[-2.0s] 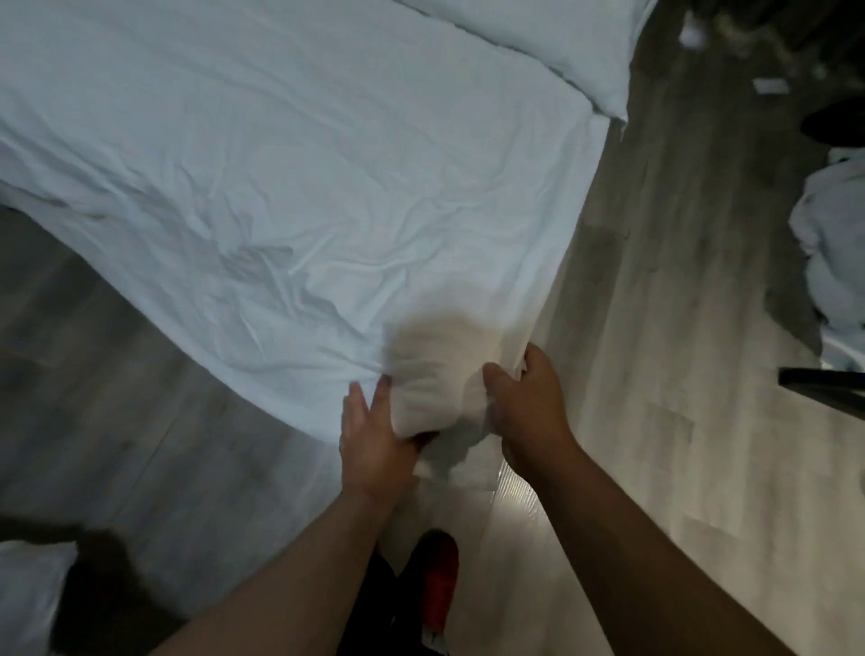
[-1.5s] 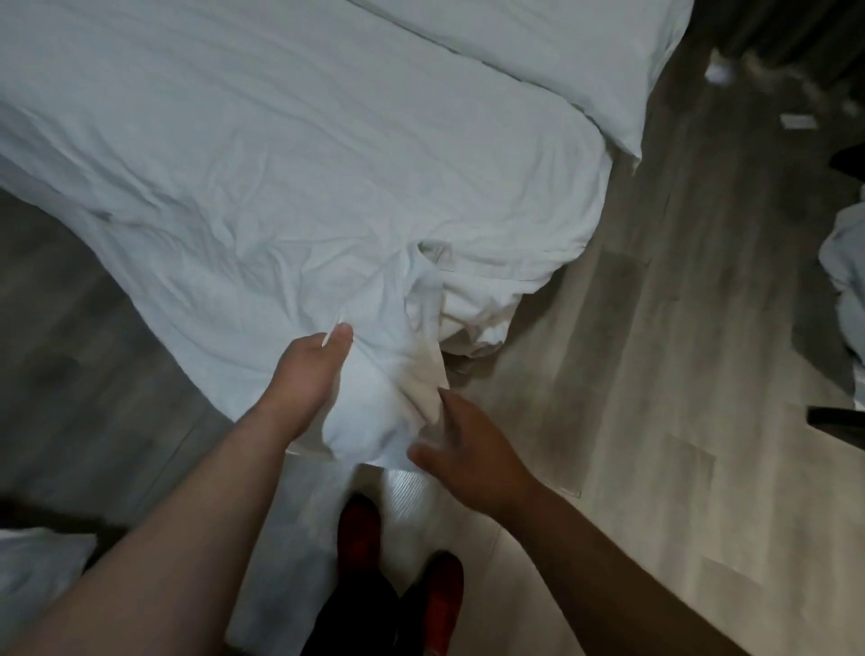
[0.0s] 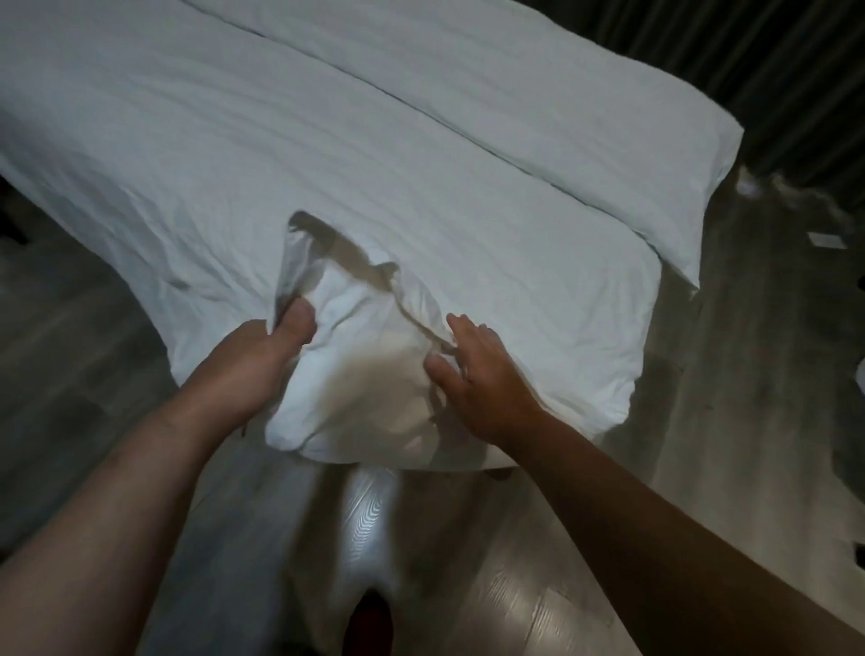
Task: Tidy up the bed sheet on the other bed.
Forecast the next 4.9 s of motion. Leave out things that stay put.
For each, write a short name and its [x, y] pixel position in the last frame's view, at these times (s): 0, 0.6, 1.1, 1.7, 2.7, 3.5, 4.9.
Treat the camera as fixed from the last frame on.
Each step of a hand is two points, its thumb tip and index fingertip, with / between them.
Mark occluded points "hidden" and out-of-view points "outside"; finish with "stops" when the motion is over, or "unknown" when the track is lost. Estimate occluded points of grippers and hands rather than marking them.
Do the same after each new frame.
white duvet: [378, 203] [451, 150] [567, 163] [508, 159] [538, 169] [553, 182] [312, 74]
left hand: [307, 293]/[313, 352] [413, 197]/[385, 226] [553, 195]/[531, 214] [482, 228]/[467, 227] [481, 144]/[452, 150] [533, 123]/[504, 131] [245, 165]/[230, 161]
right hand: [427, 352]/[442, 322] [463, 346]/[485, 362] [618, 384]/[622, 369] [531, 258]/[553, 227] [624, 209]/[633, 229] [649, 232]/[654, 244] [280, 134]/[283, 106]

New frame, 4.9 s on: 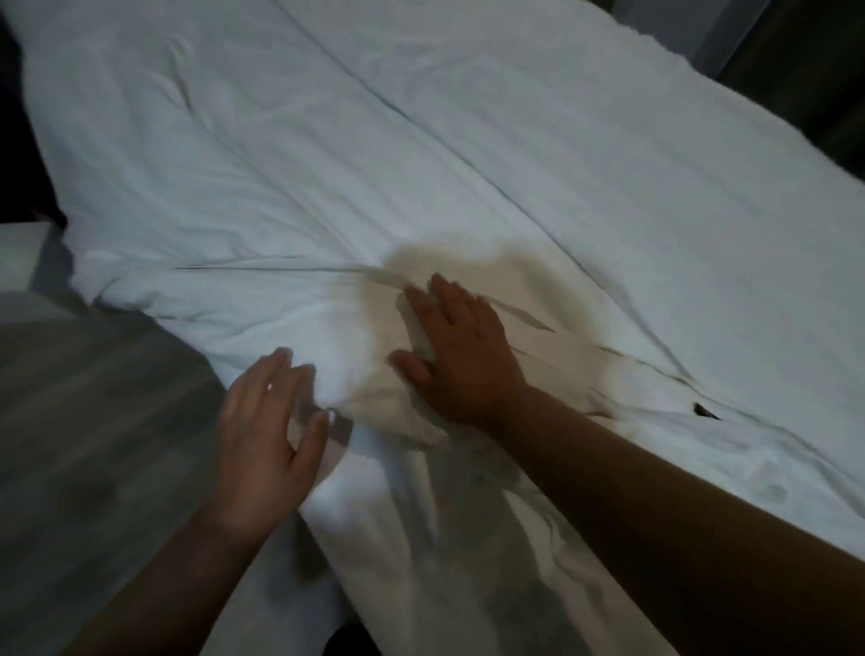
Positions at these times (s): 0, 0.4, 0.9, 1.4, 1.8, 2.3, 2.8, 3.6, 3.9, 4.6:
white duvet: [473, 257] [335, 205] [335, 190] [330, 172] [321, 164] [251, 138] [168, 108] outside [261, 27] [274, 21]
left hand: [326, 408]/[310, 371] [249, 303]/[225, 263] [277, 255]/[252, 278] [283, 240]/[272, 266] [274, 239]/[254, 264] [85, 296]/[94, 304] [35, 271]/[58, 287] outside [101, 45]/[106, 46] outside
right hand: [396, 350]/[413, 289] [304, 307]/[335, 273] [330, 273]/[349, 277] [340, 265]/[355, 279] [335, 259]/[355, 271] [125, 227]/[159, 226] [73, 249]/[92, 250] [194, 68]/[199, 100] [291, 97]/[290, 121] [224, 65]/[239, 87]

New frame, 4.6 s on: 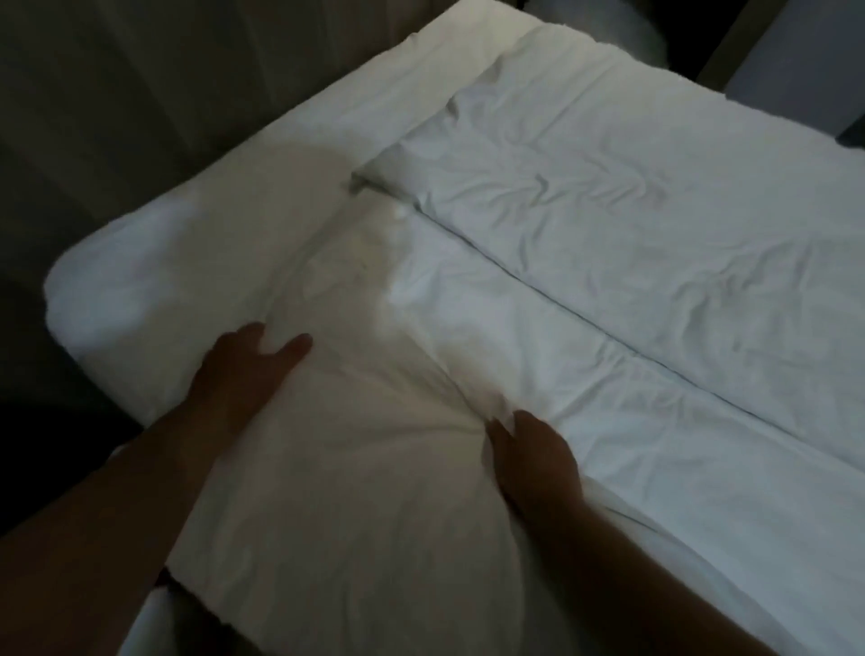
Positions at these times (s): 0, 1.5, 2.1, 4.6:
white duvet: [554, 338] [551, 315] [663, 403] outside
left hand: [310, 337]/[261, 325] [222, 373]/[219, 363] [234, 410]/[210, 404] [710, 442]/[697, 397]
right hand: [491, 417]/[506, 431] [422, 421]/[452, 397] [541, 652]/[575, 588] outside

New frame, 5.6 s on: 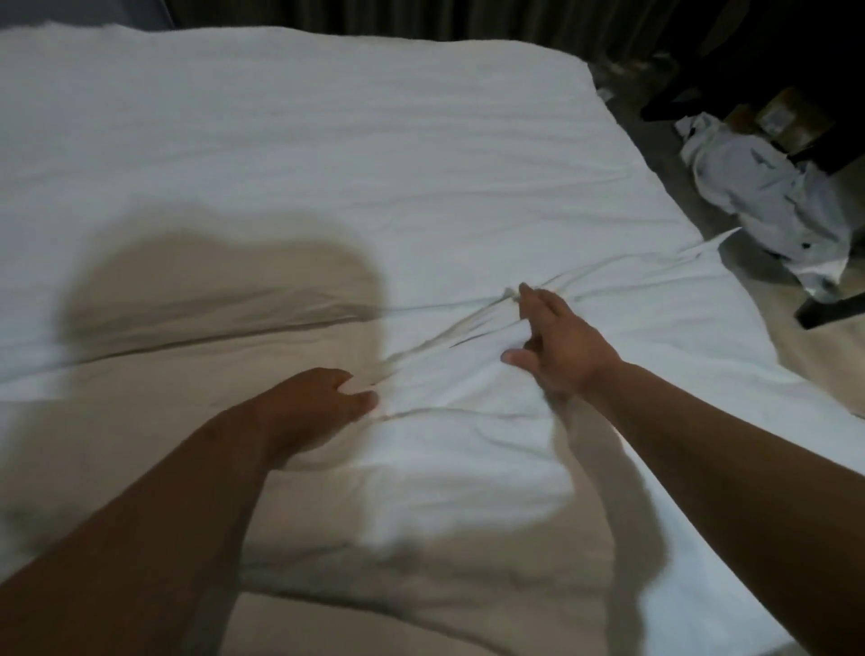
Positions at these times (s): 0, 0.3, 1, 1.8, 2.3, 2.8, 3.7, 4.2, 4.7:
white duvet: [392, 325] [397, 325] [441, 309] [362, 345] outside outside outside outside outside
left hand: [387, 400]/[360, 399] [354, 427]/[334, 425] [409, 391]/[370, 335] outside/[288, 612] outside outside outside outside outside
right hand: [504, 354]/[520, 289] [553, 326]/[566, 303] [602, 342]/[618, 306] [514, 586]/[548, 530] outside/[56, 637] outside outside outside outside

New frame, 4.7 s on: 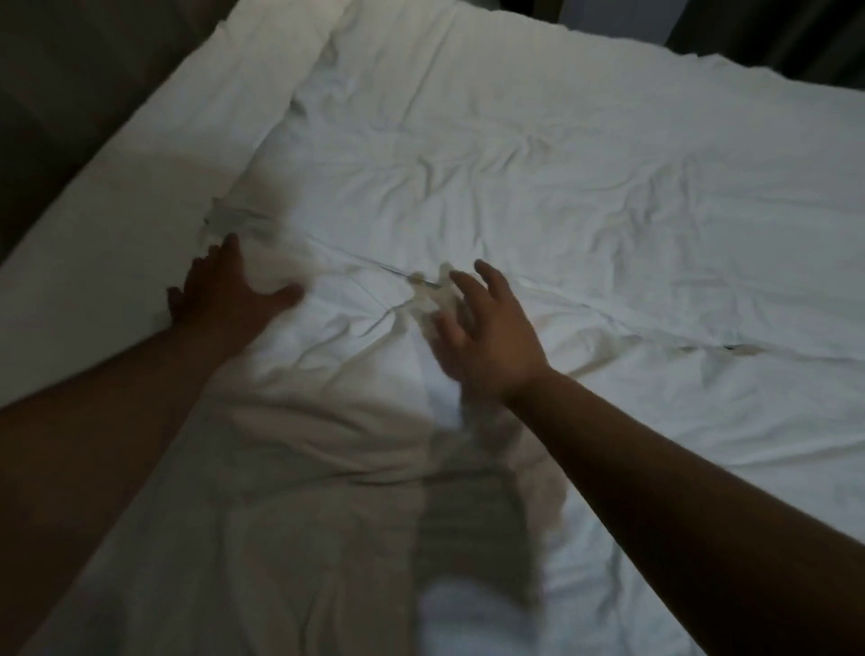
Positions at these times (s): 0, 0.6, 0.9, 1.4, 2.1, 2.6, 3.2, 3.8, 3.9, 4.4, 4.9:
white duvet: [527, 311] [434, 289] [407, 283] [448, 289] outside stops
left hand: [299, 290]/[231, 243] [250, 266]/[204, 255] [244, 251]/[209, 240] [322, 333]/[300, 277] [250, 317]/[259, 307] unknown
right hand: [436, 315]/[455, 281] [372, 300]/[385, 292] [379, 275]/[400, 279] [395, 346]/[427, 307] [460, 405]/[489, 370] unknown

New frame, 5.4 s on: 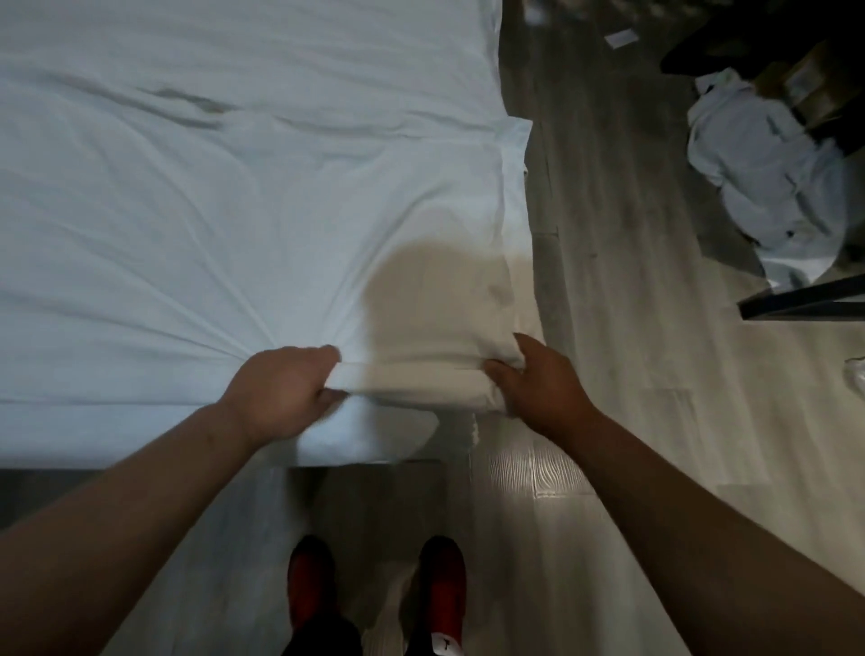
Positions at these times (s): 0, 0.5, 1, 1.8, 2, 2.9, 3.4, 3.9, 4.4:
white duvet: [257, 189] [208, 214] [177, 211] [94, 108] [159, 139] [204, 177] stops
left hand: [335, 394]/[323, 377] [247, 386]/[230, 349] [127, 320]/[92, 279] [78, 174]/[74, 165] [147, 141]/[138, 118] [137, 120]/[147, 115] [283, 5]/[286, 10] [557, 22]/[513, 4] outside
right hand: [488, 366]/[490, 350] [426, 348]/[443, 307] [215, 290]/[232, 245] [233, 182]/[244, 154] [269, 152]/[301, 138] [291, 153]/[312, 139] [471, 31]/[489, 8] outside outside

